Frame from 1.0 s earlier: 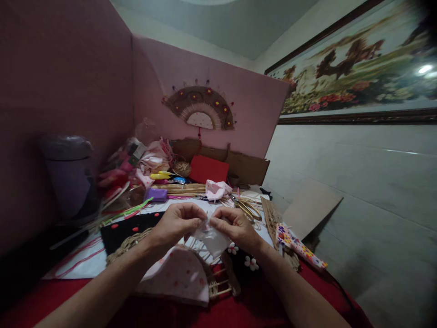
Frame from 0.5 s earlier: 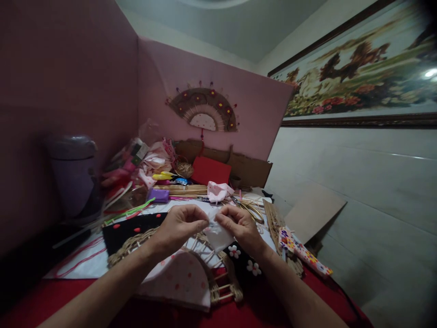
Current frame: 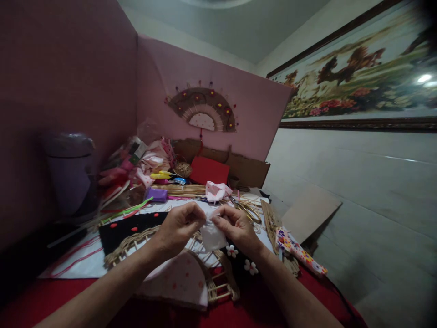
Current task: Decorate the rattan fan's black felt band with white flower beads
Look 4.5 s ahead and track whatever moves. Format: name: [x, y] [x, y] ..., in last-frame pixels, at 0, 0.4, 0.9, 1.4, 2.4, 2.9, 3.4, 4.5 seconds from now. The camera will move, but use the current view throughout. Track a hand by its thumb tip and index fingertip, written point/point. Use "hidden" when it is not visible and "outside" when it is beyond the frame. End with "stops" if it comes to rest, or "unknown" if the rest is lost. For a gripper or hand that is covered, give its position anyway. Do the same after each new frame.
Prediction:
left hand: [206, 221]/[205, 223] [208, 221]/[206, 217] [208, 219]/[210, 216] [210, 220]/[209, 223] [207, 211]/[208, 221] [207, 213]/[207, 220] [209, 218]/[206, 228] [210, 217]/[207, 227]

